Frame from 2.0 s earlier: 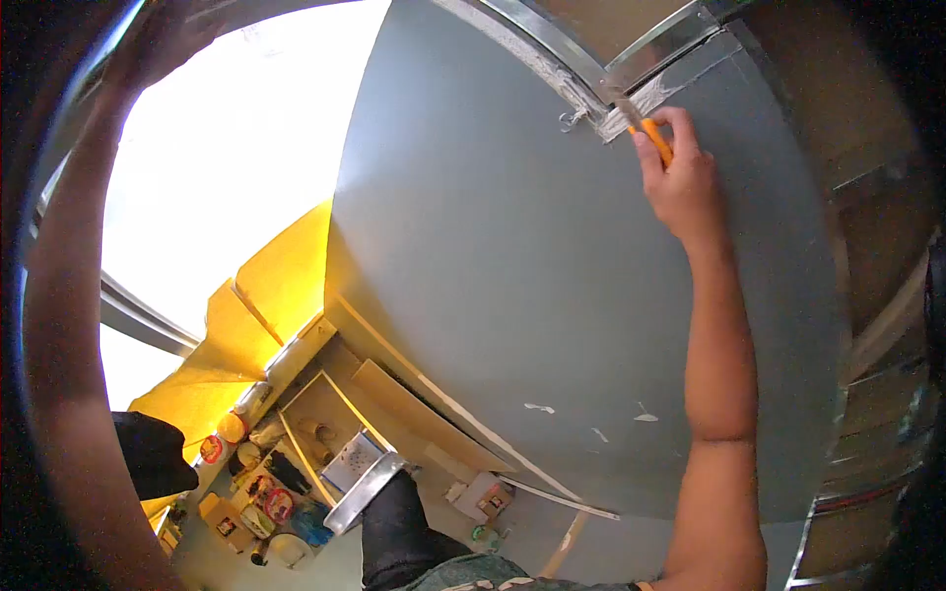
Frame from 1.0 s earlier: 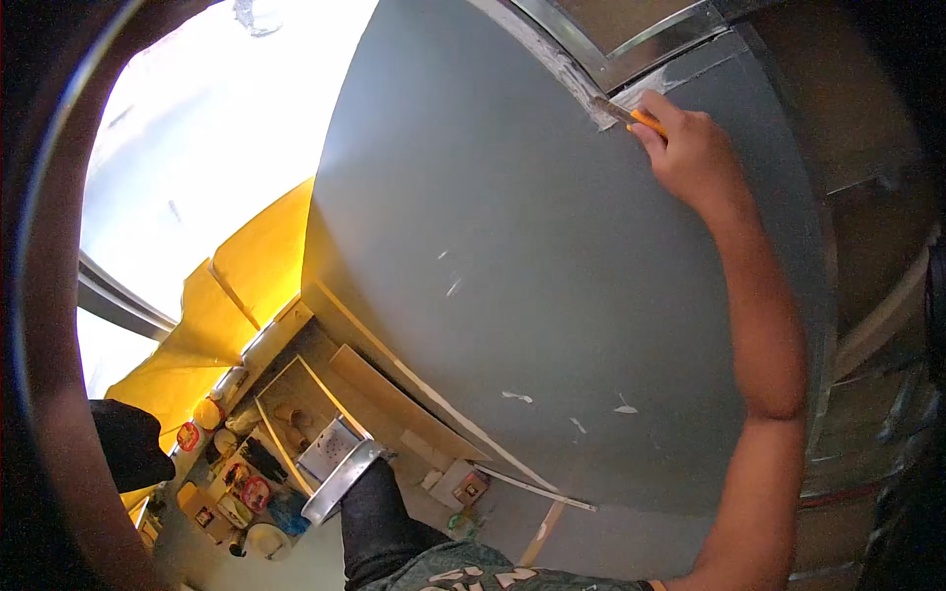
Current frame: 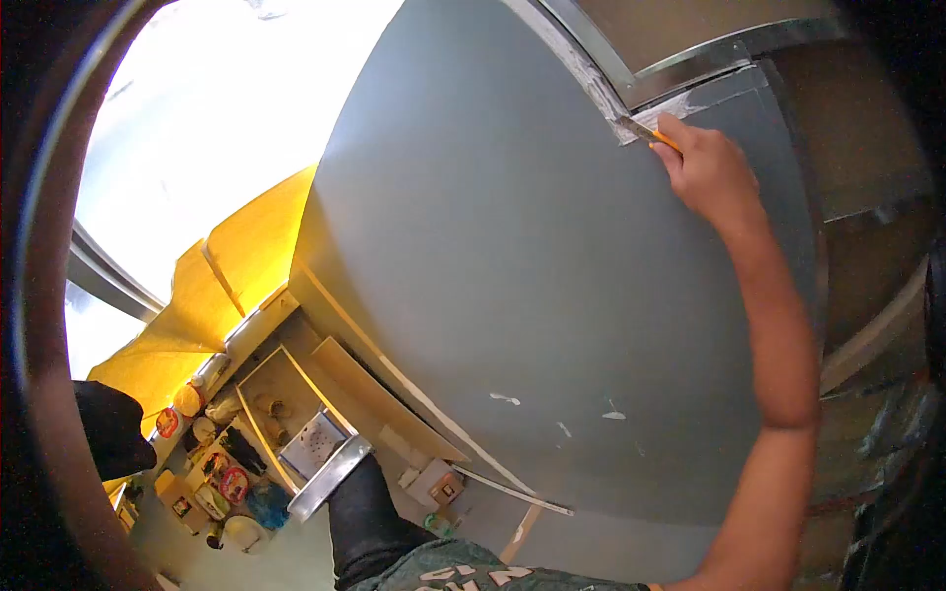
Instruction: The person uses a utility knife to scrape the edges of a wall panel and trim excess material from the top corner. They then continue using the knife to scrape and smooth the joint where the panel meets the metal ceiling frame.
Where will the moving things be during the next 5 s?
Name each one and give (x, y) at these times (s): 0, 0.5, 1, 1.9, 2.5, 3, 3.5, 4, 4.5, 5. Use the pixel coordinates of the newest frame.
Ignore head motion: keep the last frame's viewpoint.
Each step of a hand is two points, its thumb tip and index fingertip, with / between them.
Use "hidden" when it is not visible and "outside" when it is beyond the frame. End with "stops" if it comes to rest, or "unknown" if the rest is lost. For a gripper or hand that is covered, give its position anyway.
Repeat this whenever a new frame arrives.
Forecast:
orange utility knife: (652, 136) (640, 124) (650, 139) (635, 95) (635, 87) (649, 156) (476, 458) (478, 506) (467, 516) (466, 479)
right hand: (662, 140)/(665, 125) (647, 131)/(653, 115) (656, 141)/(663, 127) (638, 93)/(644, 78) (638, 80)/(643, 67) (653, 162)/(660, 144) (475, 459)/(477, 456) (474, 487)/(478, 486) (464, 494)/(466, 498) (458, 467)/(459, 464)

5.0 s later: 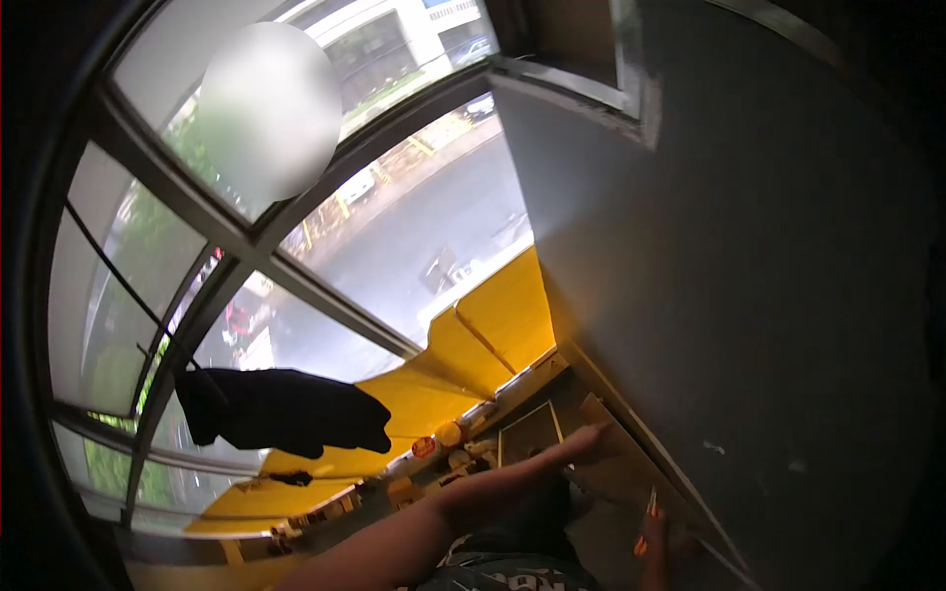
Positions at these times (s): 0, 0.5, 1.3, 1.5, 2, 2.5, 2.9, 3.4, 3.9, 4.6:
orange utility knife: (647, 525) (618, 294) (626, 118) (625, 120) (626, 116) (626, 123) (631, 124) (642, 117) (618, 127) (640, 140)
left hand: (619, 450)/(612, 415) (516, 462)/(500, 450) (496, 454)/(490, 468) stops
right hand: (644, 510)/(648, 509) (635, 309)/(628, 278) (628, 117)/(623, 101) (626, 119)/(623, 102) (624, 118)/(620, 100) (630, 118)/(624, 105) (632, 124)/(627, 106) (636, 123)/(630, 105) (625, 128)/(635, 120) (649, 137)/(641, 120)

